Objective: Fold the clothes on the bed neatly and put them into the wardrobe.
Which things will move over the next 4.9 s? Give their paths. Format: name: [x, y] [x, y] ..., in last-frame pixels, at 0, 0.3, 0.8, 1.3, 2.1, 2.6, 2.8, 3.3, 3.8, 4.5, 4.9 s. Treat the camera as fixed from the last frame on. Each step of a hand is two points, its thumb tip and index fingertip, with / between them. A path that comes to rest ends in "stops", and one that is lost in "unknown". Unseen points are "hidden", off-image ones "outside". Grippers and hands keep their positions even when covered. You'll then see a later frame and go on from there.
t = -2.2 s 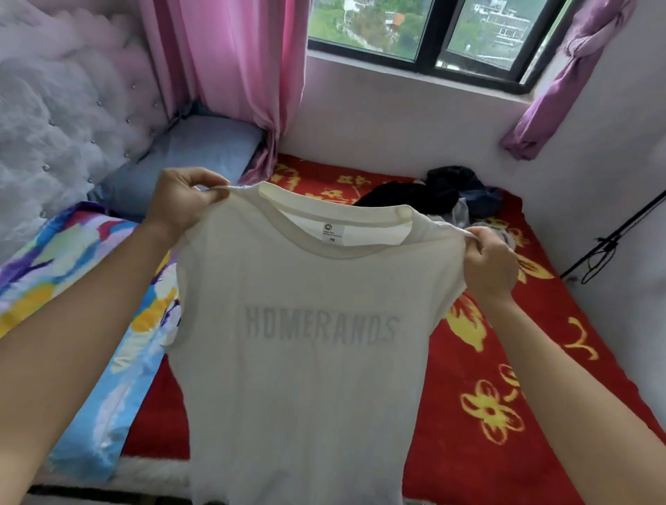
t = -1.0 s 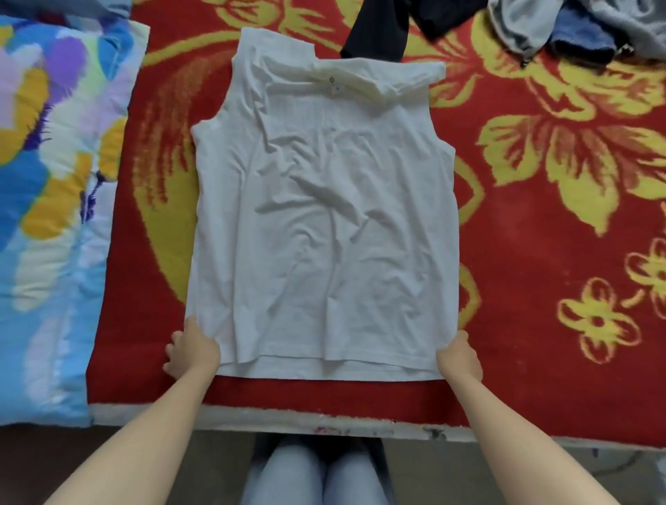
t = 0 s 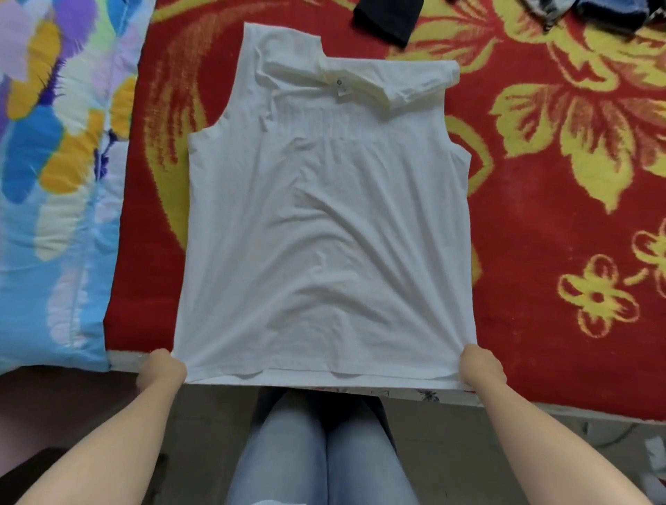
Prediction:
white sleeveless shirt: [328, 224] [327, 219] [327, 217] [327, 219] [334, 203] [333, 140] [328, 147] [331, 152] [335, 153] [332, 209] [334, 225]
left hand: [168, 369]/[167, 364] [222, 312]/[208, 292] [233, 399]/[258, 380] [281, 372]/[278, 357] [279, 134]/[278, 132] [279, 51]/[275, 8] [282, 55]/[277, 48] [265, 24]/[259, 14] [241, 82]/[246, 74] [247, 110]/[251, 99] [232, 101]/[233, 100]
right hand: [479, 364]/[473, 361] [427, 315]/[426, 307] unknown

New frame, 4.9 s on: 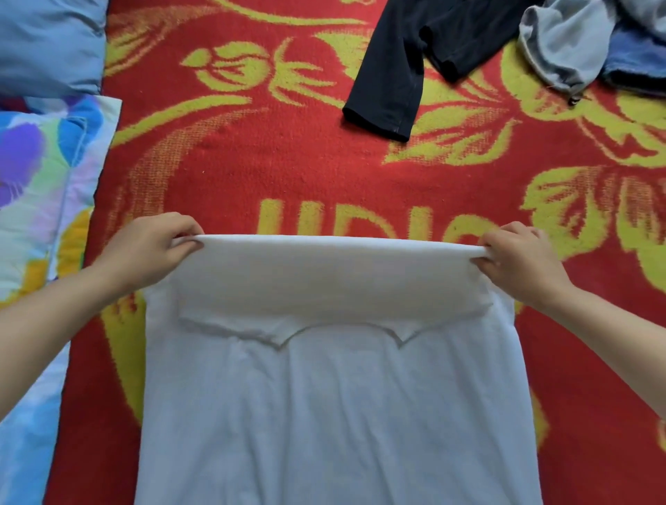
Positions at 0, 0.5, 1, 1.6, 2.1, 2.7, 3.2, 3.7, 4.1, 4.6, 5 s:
white sleeveless shirt: [338, 370] [335, 474] [338, 465] [338, 465] [336, 436] [341, 475] [338, 482] [334, 481] [329, 484] [229, 488] [225, 478]
left hand: [197, 240]/[198, 239] [163, 412]/[168, 410] [197, 415]/[202, 386] [180, 355]/[195, 316] [129, 332]/[105, 348] outside outside outside/[290, 474] outside outside outside
right hand: [479, 259]/[485, 261] [527, 396]/[528, 404] [484, 420]/[480, 403] [485, 347]/[472, 316] [531, 324]/[552, 325] outside outside [499, 495]/[548, 466] [507, 503]/outside outside outside

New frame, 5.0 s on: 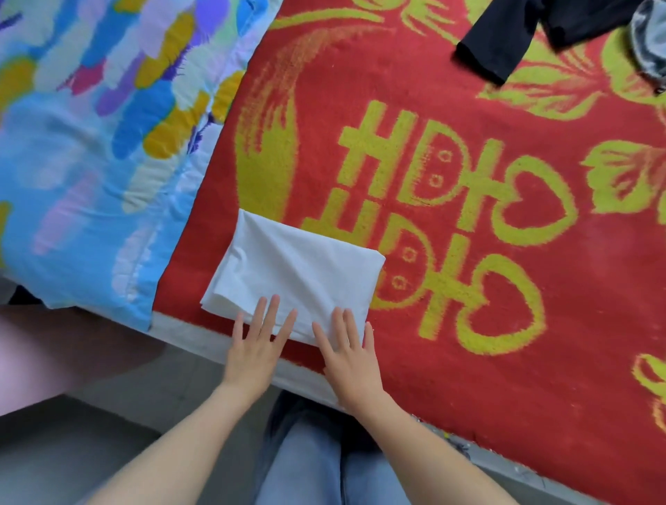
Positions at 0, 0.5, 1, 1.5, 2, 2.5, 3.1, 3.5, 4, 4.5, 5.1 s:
white sleeveless shirt: [298, 279] [298, 279] [291, 302] outside outside outside outside outside outside stops
left hand: [259, 368]/[286, 300] [243, 363]/[271, 300] [208, 329]/[232, 303] outside unknown
right hand: [338, 382]/[325, 329] [348, 318]/[329, 302] [367, 309]/[335, 292] outside outside outside outside outside [8, 465]/outside outside outside

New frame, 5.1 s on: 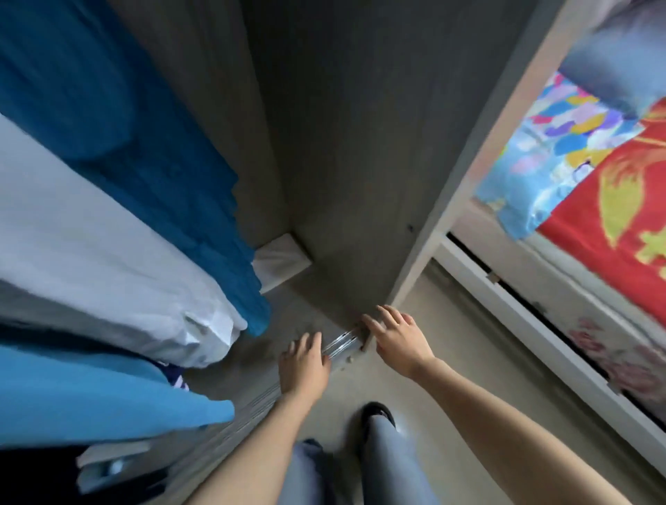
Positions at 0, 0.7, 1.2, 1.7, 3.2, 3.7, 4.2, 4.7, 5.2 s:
left hand: [325, 349]/[317, 325] outside unknown
right hand: [390, 374]/[372, 336] outside unknown

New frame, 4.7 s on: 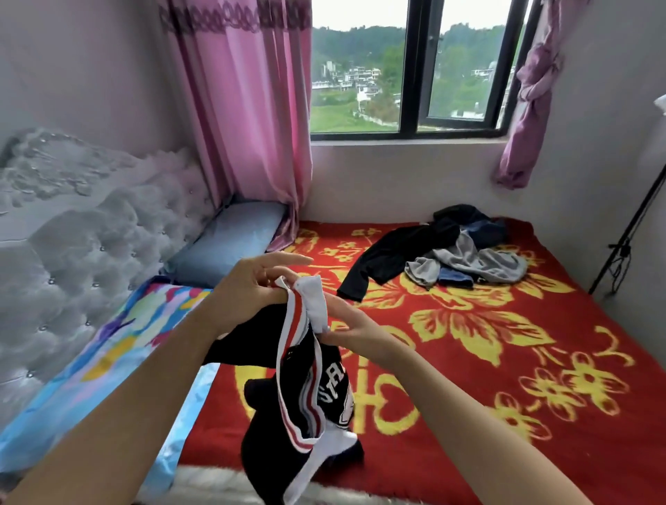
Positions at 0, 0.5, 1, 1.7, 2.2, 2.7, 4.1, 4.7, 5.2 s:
black number 23 jersey: [302, 390] [314, 293] [317, 225] [368, 353] [363, 367] [342, 377] [329, 306] [313, 321] [319, 315]
left hand: [287, 293]/[313, 266] [275, 262]/[269, 254] [335, 300]/[328, 286] [310, 338]/[309, 336] [312, 342]/[332, 330] [301, 319]/[319, 310] [262, 236]/[257, 242] [251, 284]/[255, 270] [270, 224]/[262, 222]
right hand: [314, 335]/[309, 296] [336, 200]/[335, 215] [358, 141]/[353, 148] [468, 320]/[465, 325] [412, 351]/[418, 337] [346, 357]/[343, 354] [396, 218]/[416, 215] [410, 254]/[419, 257] [383, 225]/[399, 224]

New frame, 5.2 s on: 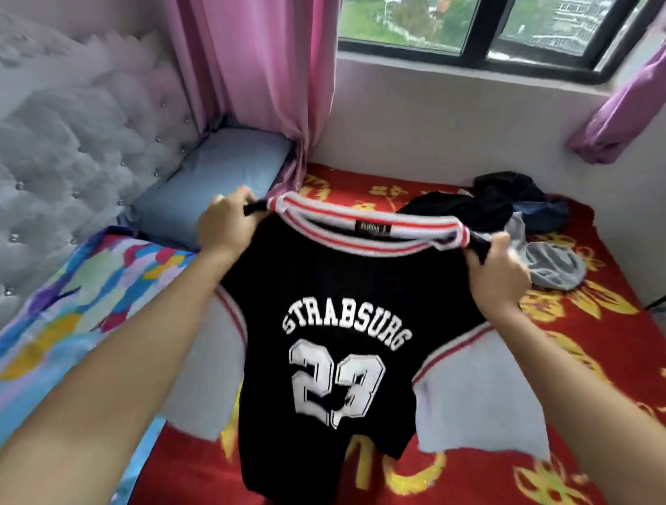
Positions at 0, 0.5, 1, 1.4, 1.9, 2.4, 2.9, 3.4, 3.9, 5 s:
black number 23 jersey: [335, 364] [326, 361] [324, 370] [331, 370] [332, 396] [328, 413] [329, 421] [329, 421] [342, 403] [339, 406]
left hand: [271, 212]/[257, 204] [275, 421]/[249, 394] [259, 465]/[258, 472] [229, 445]/[231, 441] [227, 482]/[216, 498] outside [250, 469]/[231, 457] [313, 400]/[306, 375] [346, 368]/[340, 344] [349, 379]/[348, 358]
right hand: [468, 241]/[492, 241] [379, 426]/[394, 409] [383, 442]/[392, 437] [423, 438]/[418, 435] [404, 503]/outside outside [413, 471]/[428, 469] [412, 382]/[421, 394] [486, 368]/[490, 369] [411, 363]/[423, 349]

